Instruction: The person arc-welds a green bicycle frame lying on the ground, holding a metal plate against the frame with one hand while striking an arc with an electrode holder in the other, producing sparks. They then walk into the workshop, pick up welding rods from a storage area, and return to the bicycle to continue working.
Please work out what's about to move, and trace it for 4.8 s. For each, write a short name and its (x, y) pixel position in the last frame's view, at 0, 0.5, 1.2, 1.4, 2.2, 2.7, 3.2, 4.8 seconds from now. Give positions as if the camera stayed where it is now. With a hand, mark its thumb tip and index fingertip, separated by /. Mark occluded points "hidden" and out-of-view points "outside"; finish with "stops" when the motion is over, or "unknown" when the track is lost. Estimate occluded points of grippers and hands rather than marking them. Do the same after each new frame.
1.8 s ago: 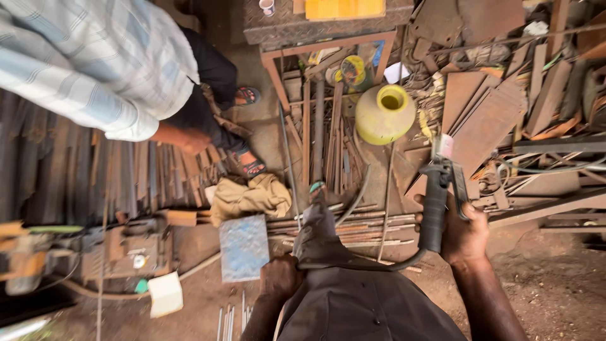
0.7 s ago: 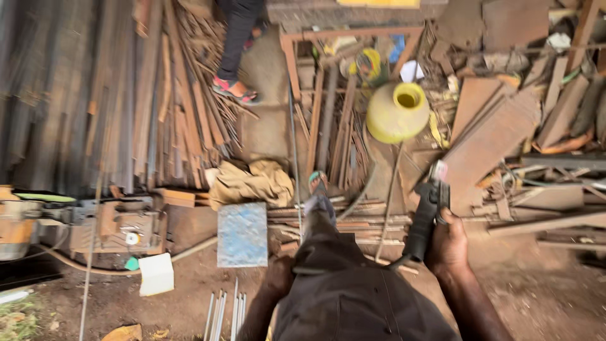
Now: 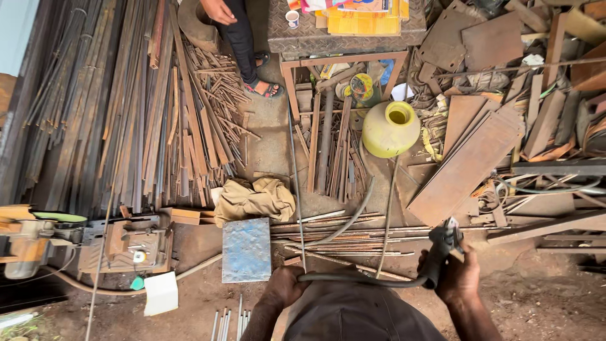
black electrode holder with cable: (438, 254) (418, 244) (279, 299) outside outside outside outside outside
left hand: (312, 277)/(305, 285) (310, 314)/(303, 316) (305, 318)/(300, 320) (285, 327)/(282, 330) outside outside outside outside
right hand: (464, 241)/(433, 244) (441, 223)/(417, 231) (287, 313)/(281, 308) (282, 315)/(277, 309) outside outside outside/(282, 331) (362, 297)/(359, 275)

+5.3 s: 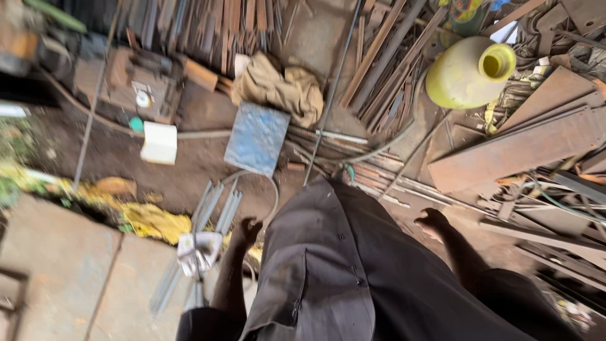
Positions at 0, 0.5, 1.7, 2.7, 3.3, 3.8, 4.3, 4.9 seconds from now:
left hand: (270, 212)/(259, 205) (260, 190)/(254, 190) (261, 2)/(257, 9) outside outside outside outside outside
right hand: (401, 215)/(410, 205) (360, 139)/(360, 124) outside outside outside outside outside outside

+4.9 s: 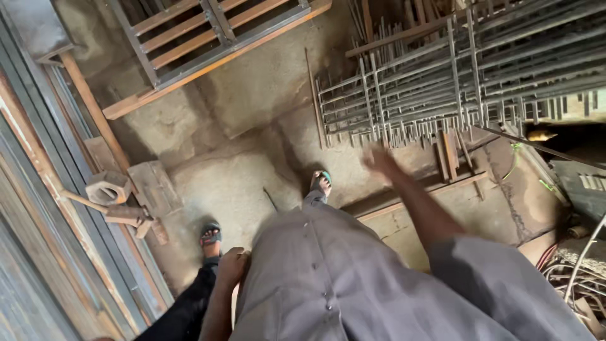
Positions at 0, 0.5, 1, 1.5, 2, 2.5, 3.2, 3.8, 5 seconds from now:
left hand: (249, 248)/(247, 250) (254, 140)/(245, 138) outside outside outside outside outside outside outside
right hand: (356, 159)/(361, 144) (347, 0)/outside (390, 29)/(398, 40) outside outside outside outside outside outside

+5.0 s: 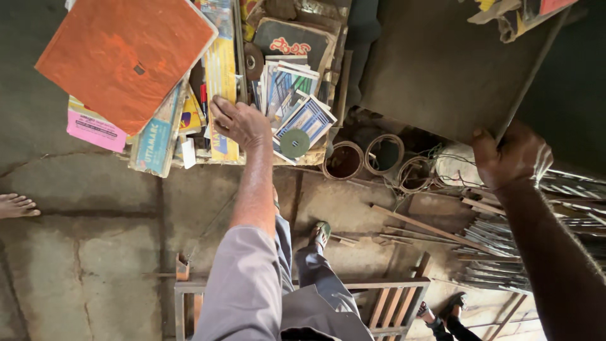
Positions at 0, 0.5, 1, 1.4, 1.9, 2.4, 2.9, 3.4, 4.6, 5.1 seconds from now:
thin welding rod: hidden hidden hidden hidden hidden (242, 77) (254, 114) (254, 109) (272, 221) (259, 251)
left hand: (247, 98)/(233, 101) (235, 86)/(229, 88) (214, 108)/(205, 108) (202, 111)/(194, 102) (245, 111)/(245, 115) (250, 109)/(245, 106) (257, 146)/(261, 128) (262, 142)/(265, 125) (254, 258)/(249, 255) (263, 252)/(265, 243)

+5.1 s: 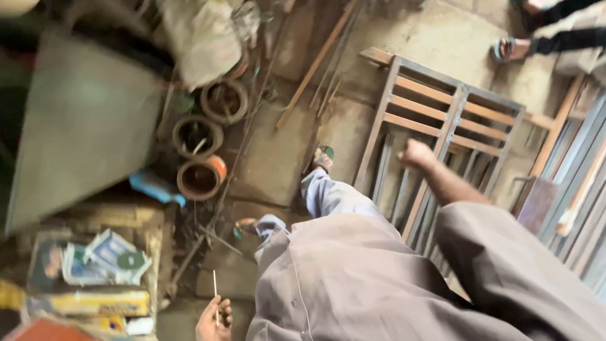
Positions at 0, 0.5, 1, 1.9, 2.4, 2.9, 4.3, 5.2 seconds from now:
thin welding rod: (216, 296) (246, 143) (385, 22) outside outside hidden outside outside
left hand: (214, 295)/(219, 284) (245, 146)/(244, 139) (375, 31)/(373, 27) (418, 2)/(403, 12) outside outside outside outside
right hand: (388, 154)/(393, 143) (424, 161)/(432, 155) (409, 222)/(411, 222) (600, 15)/(591, 22) (600, 3)/(584, 14) outside outside outside

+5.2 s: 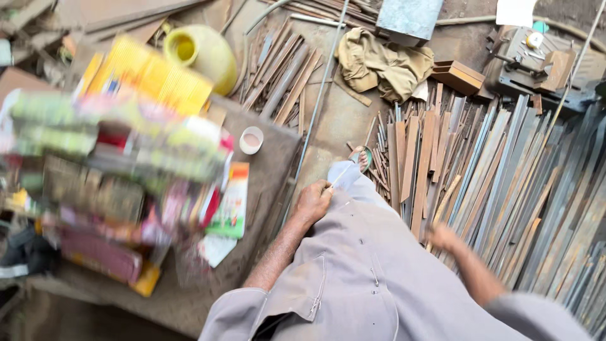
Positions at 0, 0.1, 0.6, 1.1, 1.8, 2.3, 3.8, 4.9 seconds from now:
thin welding rod: (336, 180) (337, 164) (351, 82) (319, 16) outside outside outside outside
left hand: (333, 187)/(331, 183) (336, 166)/(334, 165) (350, 92)/(354, 85) (324, 16)/(323, 15) outside outside outside outside
right hand: (408, 229)/(415, 216) (414, 175)/(421, 164) (452, 40)/(459, 27) (455, 51)/(459, 50) outside outside outside outside

